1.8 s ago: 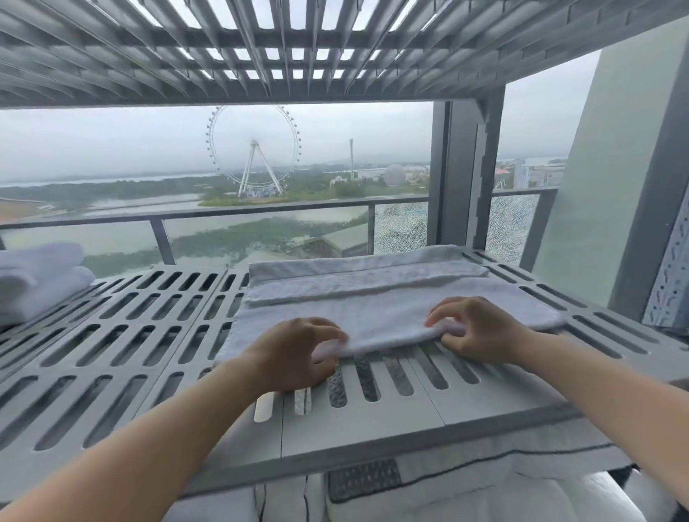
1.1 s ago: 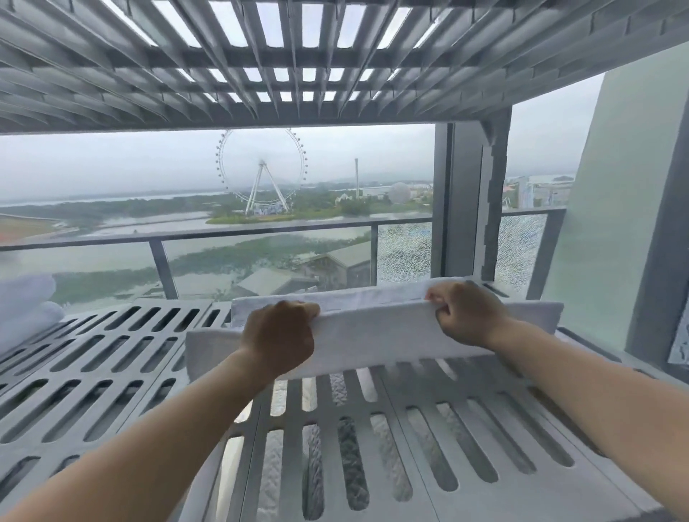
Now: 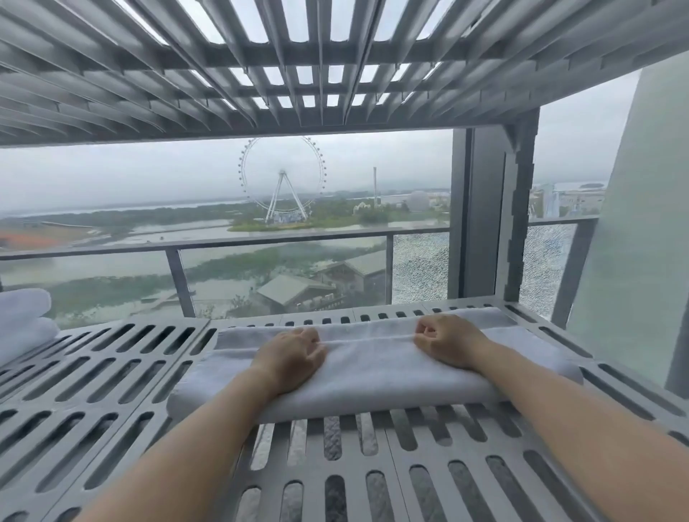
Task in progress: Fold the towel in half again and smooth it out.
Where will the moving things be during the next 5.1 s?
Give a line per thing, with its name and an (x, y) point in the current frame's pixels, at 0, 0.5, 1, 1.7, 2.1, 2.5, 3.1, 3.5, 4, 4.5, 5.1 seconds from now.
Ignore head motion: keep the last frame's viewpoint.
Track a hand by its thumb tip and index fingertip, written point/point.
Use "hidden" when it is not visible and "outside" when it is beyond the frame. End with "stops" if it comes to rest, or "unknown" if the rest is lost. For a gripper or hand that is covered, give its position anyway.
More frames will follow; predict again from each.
white towel: (371, 364) (380, 410) (373, 381) (369, 384) (367, 358) (356, 362) (339, 347) (336, 348) (333, 349) (348, 353) (360, 354)
left hand: (325, 343)/(316, 347) (323, 372)/(311, 368) (319, 321)/(306, 322) (358, 338)/(343, 339) (345, 321)/(327, 327) (371, 317)/(352, 327) (405, 316)/(413, 313) (430, 334)/(426, 313) (428, 336)/(420, 313) (388, 335)/(378, 311) (321, 334)/(318, 314)
right hand: (414, 336)/(417, 342) (433, 356)/(451, 370) (415, 301)/(431, 310) (391, 324)/(404, 331) (390, 306)/(413, 317) (388, 303)/(404, 315) (420, 315)/(421, 312) (428, 332)/(421, 310) (436, 330)/(440, 307) (387, 337)/(383, 318) (329, 336)/(333, 316)

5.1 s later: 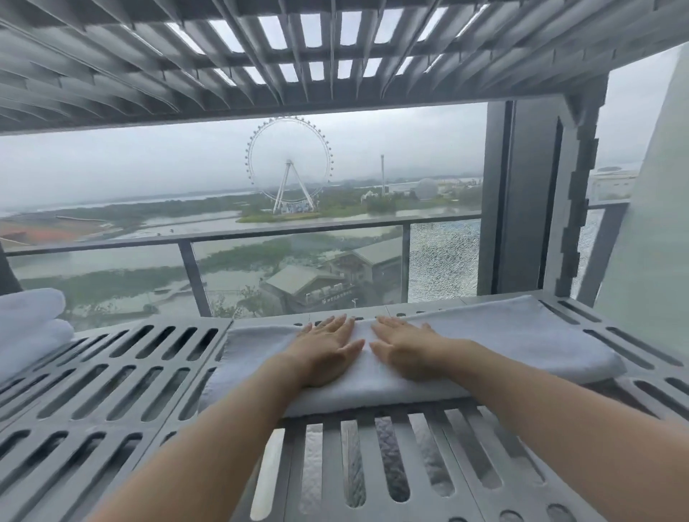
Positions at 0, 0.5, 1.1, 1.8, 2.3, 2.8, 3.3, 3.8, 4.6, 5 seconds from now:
white towel: (404, 361) (411, 350) (411, 352) (408, 354) (402, 359) (419, 352) (411, 351) (404, 349) (400, 359) (385, 365)
left hand: (360, 339)/(353, 314) (304, 358)/(305, 330) (305, 356)/(304, 327) (282, 355)/(292, 338) (272, 401)/(286, 366) (289, 343)/(293, 329) (289, 329)/(278, 327) (288, 334)/(301, 336) (274, 403)/(280, 360) (236, 431)/(261, 376)
right hand: (370, 341)/(370, 317) (322, 347)/(331, 322) (306, 348)/(310, 325) (303, 344)/(302, 336) (290, 375)/(287, 351) (304, 339)/(303, 330) (300, 326)/(306, 324) (307, 339)/(306, 342) (313, 366)/(318, 341) (276, 392)/(288, 354)

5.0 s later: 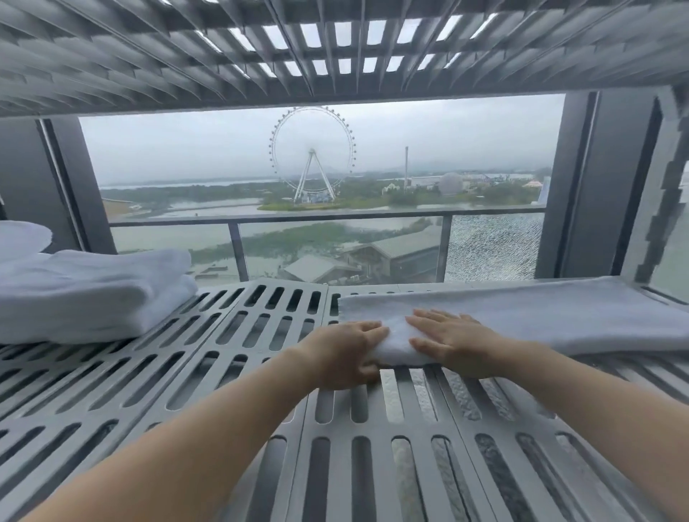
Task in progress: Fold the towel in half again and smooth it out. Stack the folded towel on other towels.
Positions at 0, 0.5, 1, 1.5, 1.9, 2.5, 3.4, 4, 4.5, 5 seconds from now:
white towel: (511, 320) (519, 317) (564, 307) (588, 305) (591, 301) (592, 305) (571, 300) (561, 303) (538, 312) (518, 317)
left hand: (381, 366)/(390, 326) (358, 341)/(365, 315) (437, 264)/(424, 295) (544, 290)/(563, 261) (558, 307)/(580, 288) (554, 320)/(529, 276) (518, 323)/(522, 284) (516, 324)/(530, 289) (536, 268)/(524, 268) (513, 277)/(495, 265)
right hand: (408, 339)/(404, 312) (402, 364)/(396, 317) (470, 323)/(456, 316) (610, 311)/(597, 282) (594, 307)/(564, 278) (625, 293)/(588, 275) (613, 296)/(573, 288) (592, 325)/(556, 293) (553, 280)/(531, 264) (519, 275)/(501, 263)

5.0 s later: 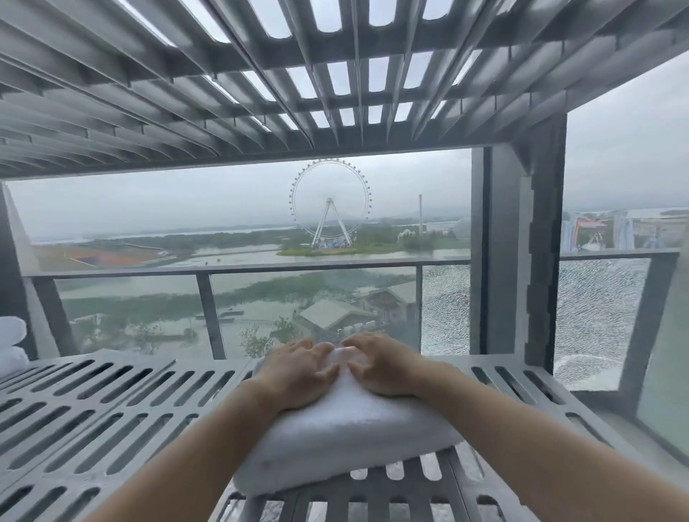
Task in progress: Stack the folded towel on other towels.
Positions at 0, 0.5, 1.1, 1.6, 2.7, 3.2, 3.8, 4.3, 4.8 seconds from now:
white towel: (344, 414) (348, 409) (353, 413) (352, 402) (335, 428) (323, 427) (333, 422) (331, 420) (330, 415)
left hand: (338, 362)/(335, 343) (340, 362)/(330, 342) (378, 363)/(364, 350) (371, 329)/(365, 329) (349, 375)/(351, 353) (302, 502)/(310, 412) (265, 458)/(307, 401) (251, 452)/(279, 380) (254, 456)/(284, 383)
right hand: (346, 360)/(340, 340) (368, 361)/(358, 334) (400, 365)/(388, 336) (395, 350)/(391, 338) (385, 369)/(370, 350) (355, 484)/(342, 409) (395, 419)/(352, 394) (412, 408)/(371, 401) (392, 443)/(347, 395)

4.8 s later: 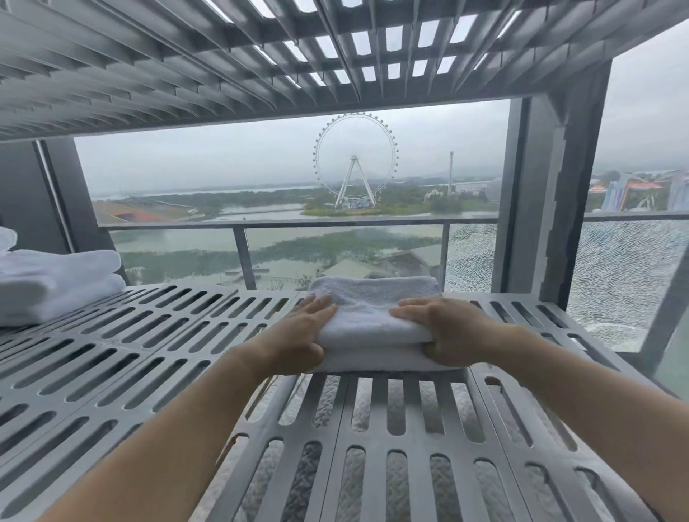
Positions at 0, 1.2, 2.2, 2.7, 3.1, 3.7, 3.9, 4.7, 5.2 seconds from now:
white towel: (374, 322) (379, 337) (370, 336) (374, 336) (373, 337) (374, 337) (375, 336) (368, 328) (360, 321)
left hand: (318, 344)/(336, 299) (371, 283)/(353, 297) (349, 278)/(340, 295) (348, 274)/(342, 295) (357, 280)/(351, 295) (355, 281)/(347, 302) (357, 274)/(323, 296) (343, 312)/(343, 284) (326, 353)/(331, 305)
right hand: (422, 342)/(387, 309) (378, 278)/(399, 295) (374, 273)/(398, 290) (385, 269)/(409, 283) (390, 278)/(413, 291) (384, 273)/(401, 293) (388, 274)/(405, 287) (388, 274)/(400, 272) (388, 354)/(380, 324)

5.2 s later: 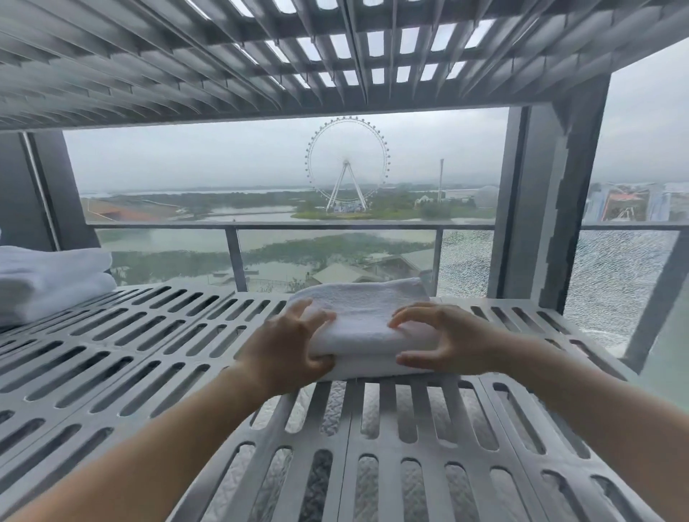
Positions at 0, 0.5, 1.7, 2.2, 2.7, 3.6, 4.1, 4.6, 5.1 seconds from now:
white towel: (366, 325) (356, 327) (333, 325) (328, 326) (354, 341) (368, 331) stops
left hand: (332, 357)/(336, 308) (289, 348)/(321, 311) (279, 358)/(296, 325) (303, 371)/(307, 335) (281, 343)/(297, 309) (333, 363)/(347, 315) (331, 368)/(343, 329) (323, 342)/(343, 322) (325, 352)/(342, 321)
right hand: (396, 359)/(387, 328) (424, 347)/(383, 323) (349, 365)/(321, 338) (324, 382)/(318, 337) (391, 331)/(377, 324) (412, 355)/(400, 312) (435, 352)/(403, 316) (417, 342)/(403, 320) (426, 347)/(401, 320)

